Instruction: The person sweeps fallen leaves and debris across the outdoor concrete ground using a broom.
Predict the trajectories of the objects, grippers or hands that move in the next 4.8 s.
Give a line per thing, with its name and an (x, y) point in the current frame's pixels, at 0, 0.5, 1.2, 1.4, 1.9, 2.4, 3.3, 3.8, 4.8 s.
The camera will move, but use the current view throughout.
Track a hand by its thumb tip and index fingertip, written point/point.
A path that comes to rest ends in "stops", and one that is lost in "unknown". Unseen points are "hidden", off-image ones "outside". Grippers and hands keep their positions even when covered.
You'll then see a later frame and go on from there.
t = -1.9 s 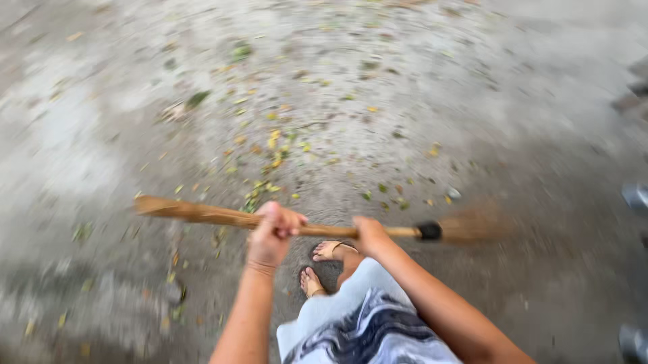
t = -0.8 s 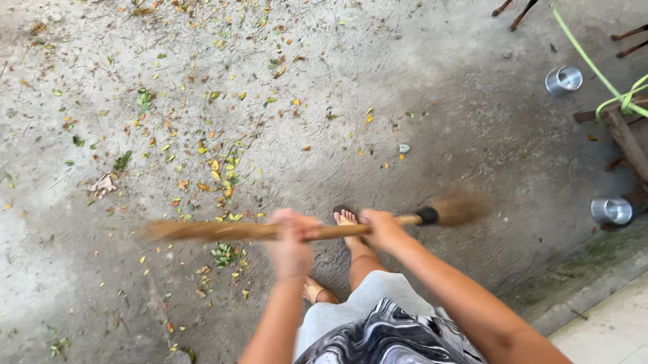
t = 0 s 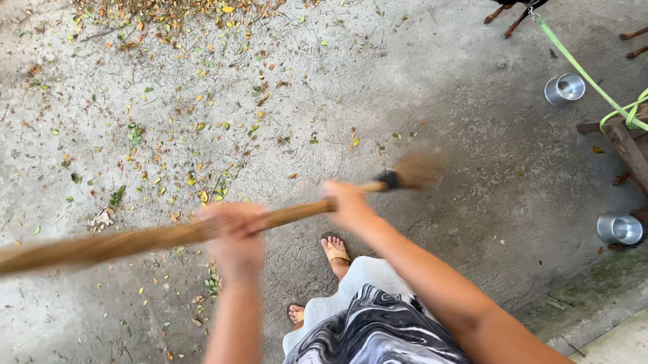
wooden-handled stick broom: (289, 214) (230, 215) (152, 213) (78, 242) (85, 192) (361, 140) (344, 71) (169, 24) (108, 25)
left hand: (206, 212)/(234, 222) (101, 263)/(130, 256) (69, 220)/(90, 237) outside outside (339, 85)/(329, 110) (323, 10)/(315, 29) outside outside
right hand: (327, 211)/(329, 200) (266, 203)/(262, 192) (189, 200)/(187, 195) (143, 223)/(136, 215) (129, 182)/(130, 179) (388, 170)/(386, 157) (377, 100)/(374, 93) (186, 46)/(186, 47) (175, 52)/(168, 41)

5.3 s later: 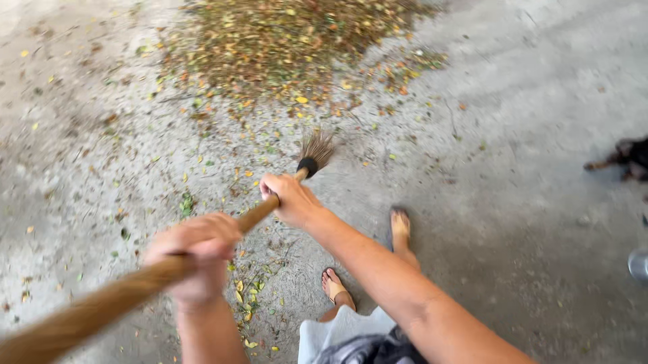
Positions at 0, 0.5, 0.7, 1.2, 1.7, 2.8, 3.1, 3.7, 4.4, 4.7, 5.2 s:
wooden-handled stick broom: (253, 216) (433, 167) (380, 130) (411, 109) (365, 83) (322, 1) outside outside outside outside outside
pile of fallen leaves: (278, 42) (278, 42) (278, 42) (278, 42) (278, 42) outside outside outside outside outside outside
left hand: (211, 249)/(215, 256) (433, 112)/(430, 136) (406, 76)/(403, 99) (384, 56)/(395, 78) (374, 24)/(377, 47) outside outside outside outside outside outside
right hand: (270, 197)/(271, 194) (454, 191)/(448, 185) (370, 148)/(372, 147) (434, 135)/(432, 129) (358, 104)/(359, 103) (312, 27)/(314, 26) outside outside outside outside outside

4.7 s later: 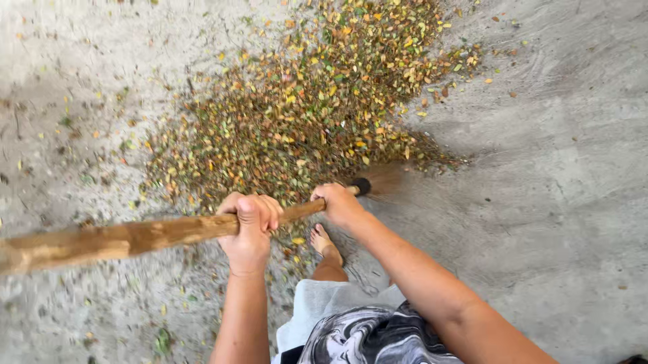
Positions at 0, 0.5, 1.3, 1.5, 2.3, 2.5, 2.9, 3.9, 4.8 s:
wooden-handled stick broom: (294, 212) (232, 189) (389, 152) (397, 146) (417, 98) (380, 74) outside (486, 113) (421, 156)
pile of fallen leaves: (304, 111) (289, 97) (288, 89) (288, 89) (288, 89) (288, 89) outside (274, 87) (274, 87)
broken wooden slat: hidden (298, 173) (261, 182) stops
left hand: (249, 205)/(260, 222) (193, 187)/(205, 196) (363, 104)/(365, 119) (398, 110)/(398, 120) (409, 20)/(409, 49) outside/(388, 21) outside (494, 55)/(494, 65) (418, 110)/(418, 130)
right hand: (321, 210)/(316, 205) (246, 190)/(238, 186) (418, 176)/(410, 168) (397, 160)/(399, 155) (434, 124)/(428, 122) (376, 100)/(375, 101) (305, 33)/(301, 30) (501, 148)/(498, 144) (430, 177)/(428, 171)

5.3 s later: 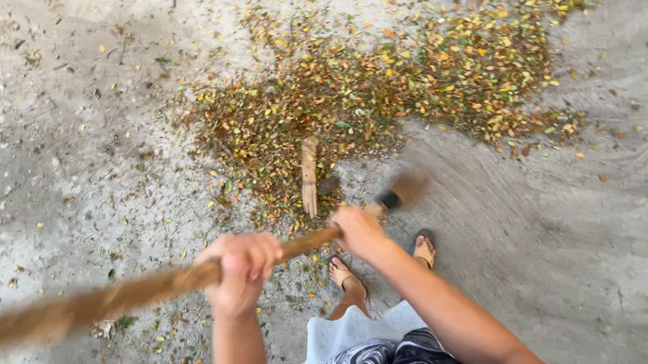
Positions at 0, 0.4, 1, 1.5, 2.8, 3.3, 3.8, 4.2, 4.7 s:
wooden-handled stick broom: (302, 245) (232, 270) (240, 274) (224, 224) (387, 100) (522, 84) outside (561, 67) (629, 57)
pile of fallen leaves: (354, 101) (288, 135) (275, 138) (300, 90) (348, 81) (348, 81) outside outside outside
broken wooden slat: (309, 177) (278, 179) (269, 150) stops
left hand: (242, 254)/(253, 269) (180, 285)/(194, 291) (147, 279)/(164, 290) (110, 257)/(143, 259) (353, 31)/(354, 59) (559, 21)/(550, 36) outside outside outside
right hand: (340, 234)/(337, 230) (255, 256)/(254, 257) (294, 260)/(289, 259) (278, 209)/(269, 202) (416, 132)/(414, 132) (512, 119)/(508, 112) (465, 22)/(467, 16) (514, 104)/(508, 100) (608, 107)/(607, 106)

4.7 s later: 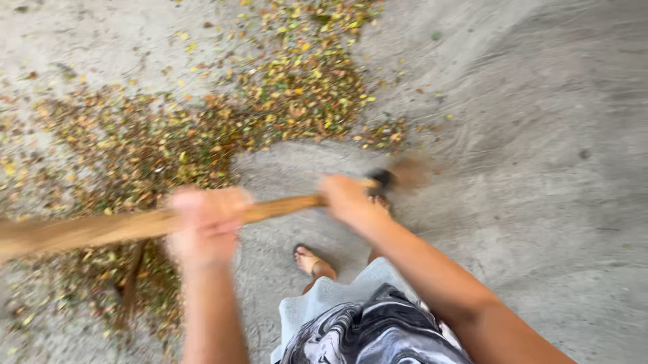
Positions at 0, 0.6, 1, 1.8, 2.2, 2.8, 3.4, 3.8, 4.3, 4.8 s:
wooden-handled stick broom: (275, 208) (336, 158) (361, 133) (387, 65) (366, 55) outside outside outside outside outside
pile of fallen leaves: (172, 142) (244, 101) (263, 61) (264, 32) outside outside outside outside outside outside
left hand: (198, 203)/(213, 221) (374, 138)/(372, 151) (357, 99)/(350, 139) outside/(392, 23) outside/(359, 0) outside outside outside outside outside
right hand: (331, 198)/(330, 197) (316, 156)/(317, 158) (373, 141)/(372, 138) (389, 96)/(382, 87) (377, 84)/(375, 80) (222, 39)/(218, 36) outside outside outside outside

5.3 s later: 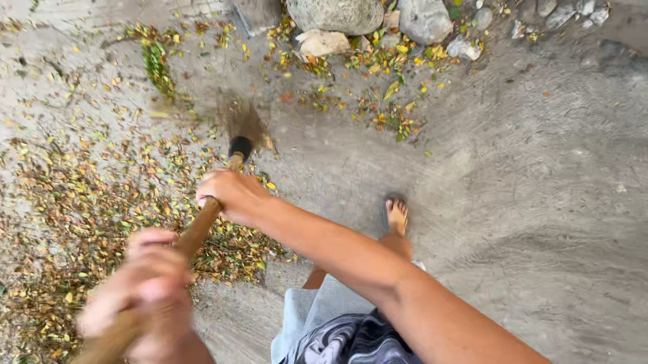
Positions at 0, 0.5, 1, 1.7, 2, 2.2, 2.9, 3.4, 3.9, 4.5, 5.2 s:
wooden-handled stick broom: (198, 227) (397, 172) (335, 140) (360, 69) (442, 28) (459, 16) (420, 29) (413, 19) (389, 19) (323, 73) (200, 119)
pile of fallen leaves: (101, 207) (143, 229) stops
crumpled tan paper scrap: (323, 43) (323, 43) (323, 43) (323, 43) (323, 43) (323, 43) (323, 43) (323, 43) (323, 43) outside outside
left hand: (154, 279)/(178, 280) (386, 147)/(391, 162) (363, 116)/(352, 146) outside/(406, 19) outside outside outside outside outside (273, 41)/(285, 57) (133, 109)/(143, 116)
right hand: (219, 205)/(211, 204) (413, 178)/(408, 173) (338, 139)/(334, 138) (350, 98)/(345, 95) (446, 62)/(439, 60) (449, 41)/(445, 44) (414, 46)/(404, 54) (406, 37)/(399, 44) (387, 40)/(379, 47) (354, 82)/(346, 85) (250, 124)/(249, 111)

